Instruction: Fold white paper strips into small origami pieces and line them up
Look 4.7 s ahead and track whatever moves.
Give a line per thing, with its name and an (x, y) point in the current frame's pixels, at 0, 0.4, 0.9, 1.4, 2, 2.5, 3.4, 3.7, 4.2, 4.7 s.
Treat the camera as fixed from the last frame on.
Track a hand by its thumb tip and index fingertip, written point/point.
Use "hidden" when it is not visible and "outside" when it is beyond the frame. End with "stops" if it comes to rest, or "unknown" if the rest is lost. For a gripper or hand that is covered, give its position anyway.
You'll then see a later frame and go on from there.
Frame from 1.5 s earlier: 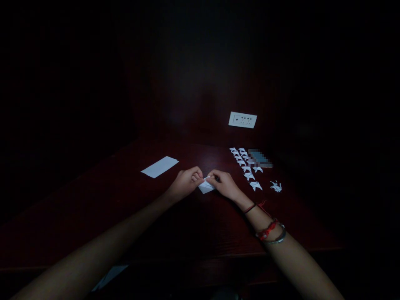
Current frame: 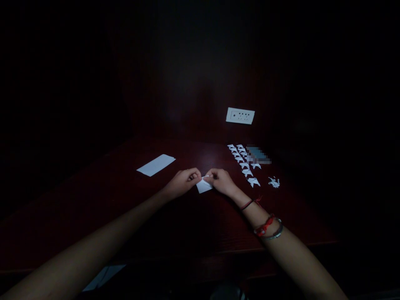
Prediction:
left hand: (201, 179)/(201, 181) (200, 180)/(200, 182) (197, 181)/(197, 182) (196, 189)/(200, 188) (196, 194)/(203, 194) (196, 195)/(204, 193) (194, 196)/(205, 191) (194, 195)/(205, 190) (194, 193)/(203, 191) (190, 195)/(203, 190)
right hand: (205, 179)/(205, 181) (204, 184)/(203, 181) (207, 184)/(204, 177) (208, 191)/(203, 188) (208, 184)/(208, 184) (207, 185)/(207, 183) (207, 189)/(205, 191) (208, 189)/(205, 191) (209, 190)/(204, 191) (212, 187)/(202, 187)

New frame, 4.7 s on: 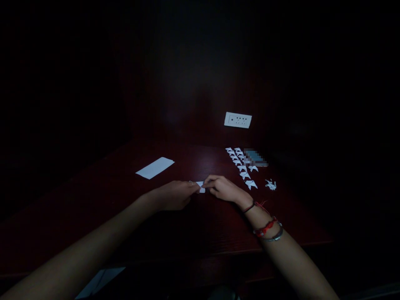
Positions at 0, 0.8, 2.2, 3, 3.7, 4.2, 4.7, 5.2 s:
right hand: (211, 189)/(202, 189) (210, 190)/(202, 188) (208, 186)/(209, 188) (208, 186)/(211, 186) (208, 189)/(209, 191) (212, 193)/(208, 193) (215, 192)/(211, 193) (209, 191)/(205, 188)

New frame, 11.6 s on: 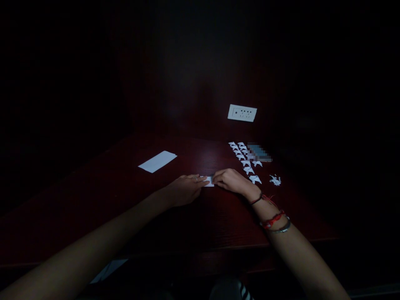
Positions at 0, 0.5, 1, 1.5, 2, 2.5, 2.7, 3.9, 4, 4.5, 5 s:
right hand: (217, 183)/(213, 186) (219, 182)/(210, 182) (217, 182)/(212, 183) (220, 181)/(216, 181) (220, 182)/(214, 182) (220, 182)/(213, 183) (219, 182)/(213, 183) (217, 182)/(215, 179) (218, 180)/(215, 177) (212, 187)/(208, 182) (212, 183)/(209, 183)

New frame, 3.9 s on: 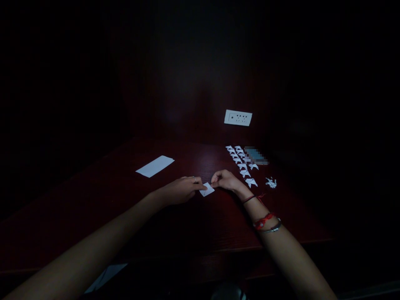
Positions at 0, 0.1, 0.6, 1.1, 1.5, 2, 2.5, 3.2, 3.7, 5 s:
right hand: (213, 185)/(212, 183) (215, 183)/(212, 180) (208, 191)/(204, 186) (209, 187)/(205, 187) (210, 182)/(209, 184) (210, 181)/(210, 182) (211, 179)/(210, 180) (214, 185)/(206, 182) stops

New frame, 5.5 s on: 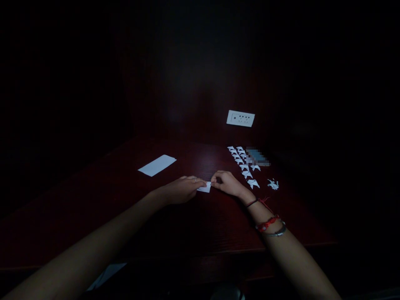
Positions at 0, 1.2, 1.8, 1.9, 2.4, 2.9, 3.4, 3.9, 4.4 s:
right hand: (213, 184)/(212, 184) (213, 185)/(208, 186) (214, 187)/(205, 188) (214, 188)/(206, 189) (216, 183)/(210, 182) (212, 184)/(210, 184) (212, 186)/(209, 188) stops

